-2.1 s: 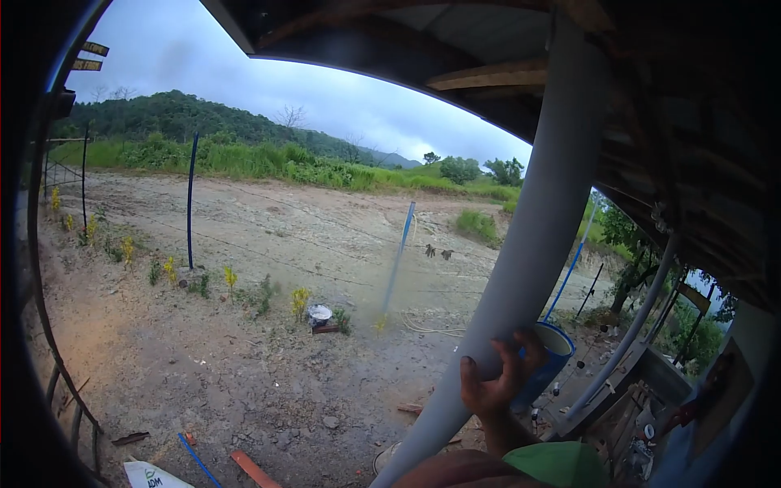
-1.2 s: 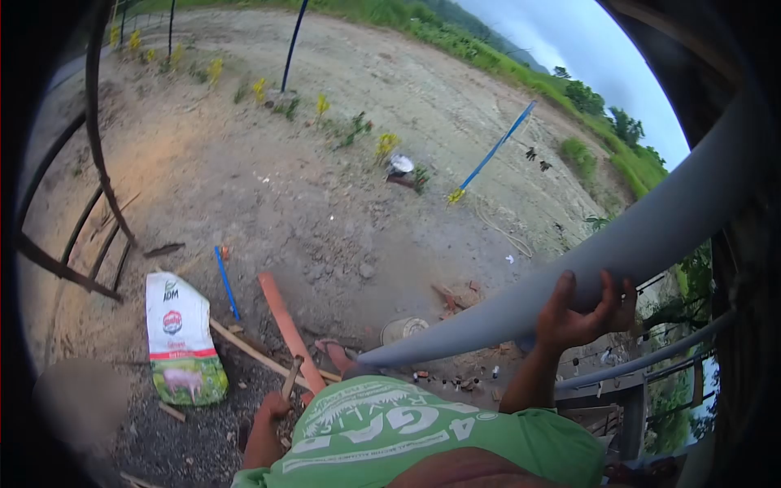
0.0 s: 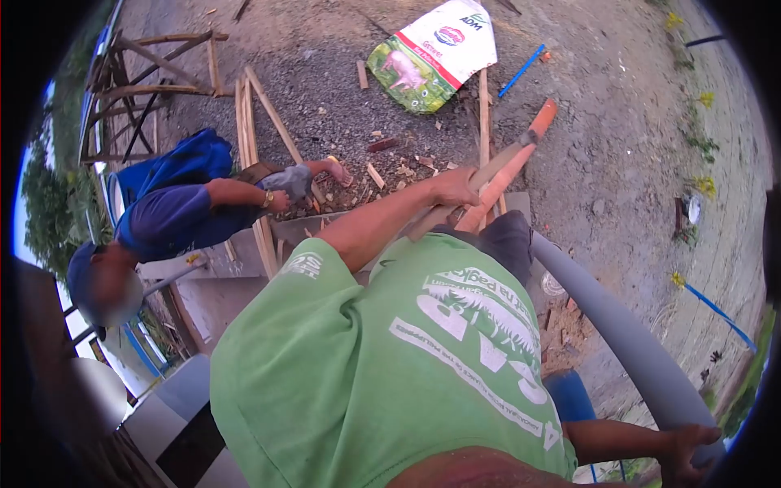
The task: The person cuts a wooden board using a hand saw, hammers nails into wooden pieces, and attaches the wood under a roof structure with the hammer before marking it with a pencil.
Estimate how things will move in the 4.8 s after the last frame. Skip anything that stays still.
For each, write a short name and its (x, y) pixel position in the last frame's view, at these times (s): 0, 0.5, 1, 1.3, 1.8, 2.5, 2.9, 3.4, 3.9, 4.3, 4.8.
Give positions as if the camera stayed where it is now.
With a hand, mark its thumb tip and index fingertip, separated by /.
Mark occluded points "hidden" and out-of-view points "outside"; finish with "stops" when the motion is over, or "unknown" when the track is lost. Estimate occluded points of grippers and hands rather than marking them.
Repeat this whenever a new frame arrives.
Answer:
hammer with wooden handle: (486, 174) (460, 220) (490, 265) (460, 290) (465, 383) (406, 422) (416, 412) stops
left hand: (470, 203)/(468, 188) (440, 243)/(431, 232) (451, 277)/(449, 267) (428, 279)/(429, 266) (461, 368)/(463, 365) (403, 415)/(406, 412) (411, 396)/(412, 394) (438, 308)/(439, 307) (460, 328)/(461, 322) (464, 320)/(471, 311) (452, 347)/(460, 342)

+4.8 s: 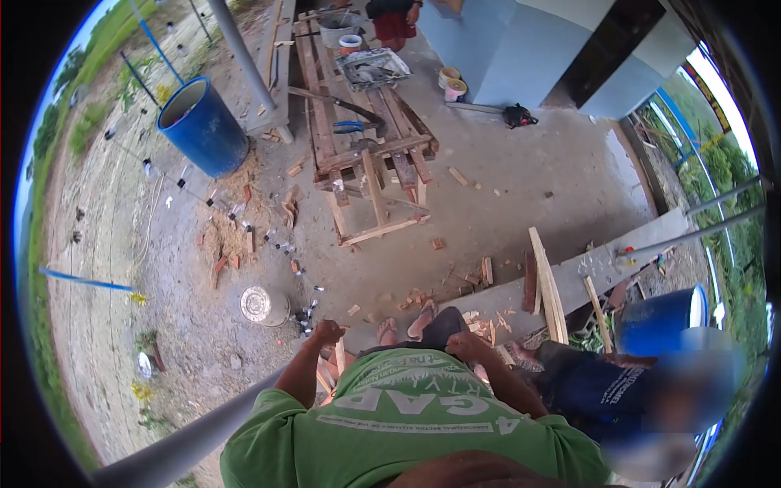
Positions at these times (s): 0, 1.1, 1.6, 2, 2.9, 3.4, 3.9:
left hand: (343, 333)/(336, 336) (471, 253)/(469, 246) (454, 236)/(451, 234) (462, 232)/(459, 230) (459, 199)/(452, 203) (475, 172)/(473, 175) (482, 145)/(481, 148)
right hand: (445, 354)/(449, 354) (517, 331)/(515, 327) (458, 288)/(459, 287) (438, 255)/(438, 254) (507, 237)/(507, 236) (507, 185)/(507, 188) (515, 135)/(517, 138)

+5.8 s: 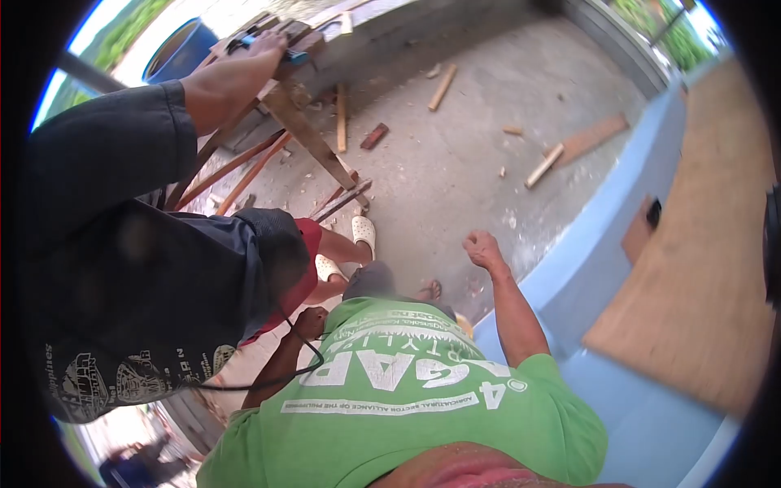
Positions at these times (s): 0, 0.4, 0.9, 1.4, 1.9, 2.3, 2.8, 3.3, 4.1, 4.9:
long narrow wooden stick: (342, 118) (342, 118) (342, 118) (342, 118) (342, 118) (342, 118) (344, 117) (357, 106) (342, 47) (343, 19)
left hand: (328, 318)/(327, 320) (353, 262)/(354, 270) (380, 209)/(381, 218) (435, 118)/(434, 126) (403, 80)/(408, 88) (409, 76)/(418, 75) (429, 76)/(438, 72) (417, 83)/(427, 80) (323, 21)/(340, 27) (402, 34)/(382, 49)
right hand: (464, 241)/(466, 243) (460, 195)/(463, 198) (507, 167)/(506, 167) (459, 78)/(460, 82) (461, 67)/(465, 69) (373, 68)/(370, 70) (339, 106)/(335, 109) (363, 90)/(363, 91) (329, 41)/(325, 45) (345, 1)/(338, 16)

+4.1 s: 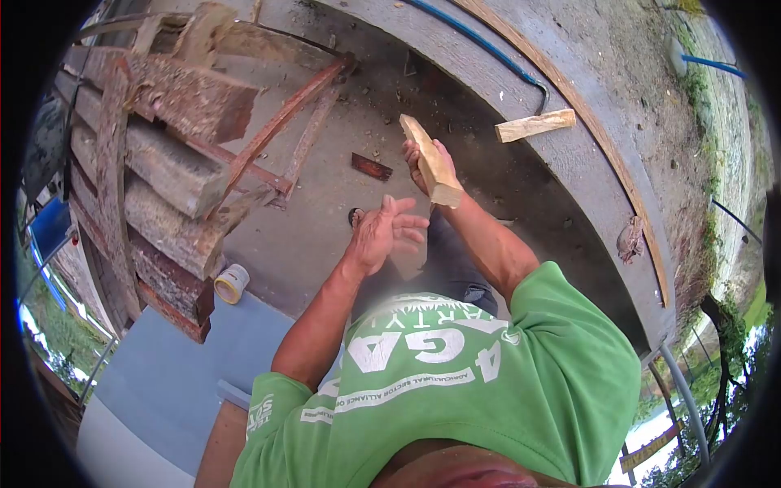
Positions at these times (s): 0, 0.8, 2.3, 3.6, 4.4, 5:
long narrow wooden stick: (430, 159) (315, 309) (154, 270) (119, 147) hidden hidden
short flat wooden board: hidden hidden (96, 179) (118, 129) (46, 175) (47, 146)
left hand: (386, 195)/(411, 205) (296, 381)/(286, 346) (155, 295)/(162, 302) (111, 183)/(111, 181) (59, 191)/(62, 189) (52, 163)/(54, 164)
right hand: (432, 137)/(408, 139) (290, 372)/(272, 340) (135, 215)/(140, 204) (137, 129)/(141, 123) (54, 187)/(56, 182) (73, 138)/(76, 137)

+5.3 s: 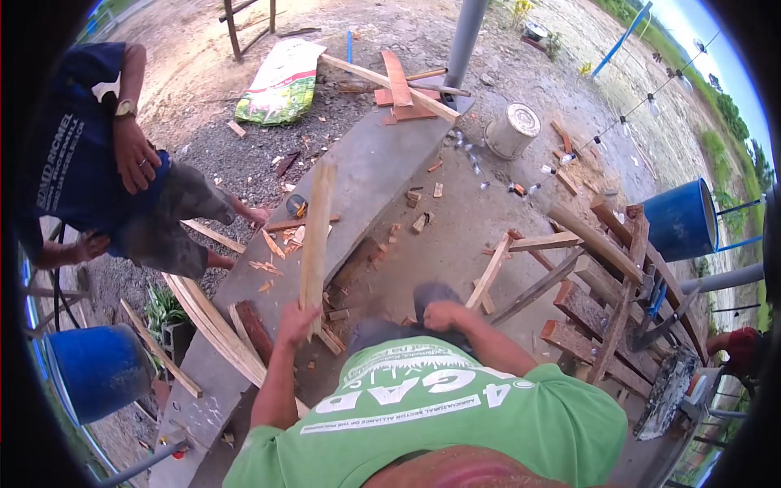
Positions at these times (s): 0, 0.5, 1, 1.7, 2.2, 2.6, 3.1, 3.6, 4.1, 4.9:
short flat wooden board: (316, 244) (325, 54) outside outside outside hidden hidden hidden hidden hidden
left hand: (320, 307)/(318, 309) (323, 79)/(330, 82) outside outside outside unknown
right hand: (427, 325)/(428, 325) (445, 45)/(444, 46) outside outside outside outside unknown

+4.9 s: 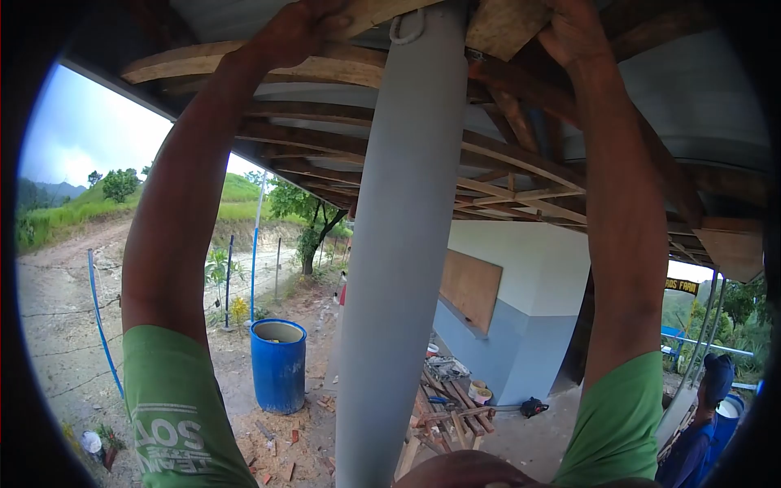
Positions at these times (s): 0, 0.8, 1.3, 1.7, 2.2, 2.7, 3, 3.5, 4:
short flat wooden board: (384, 10) (364, 19) (387, 10) (385, 10) (391, 8) (398, 8) (395, 3) outside outside
left hand: (354, 9)/(355, 2) outside/(341, 10) outside/(354, 2) outside/(361, 0) outside outside outside outside outside

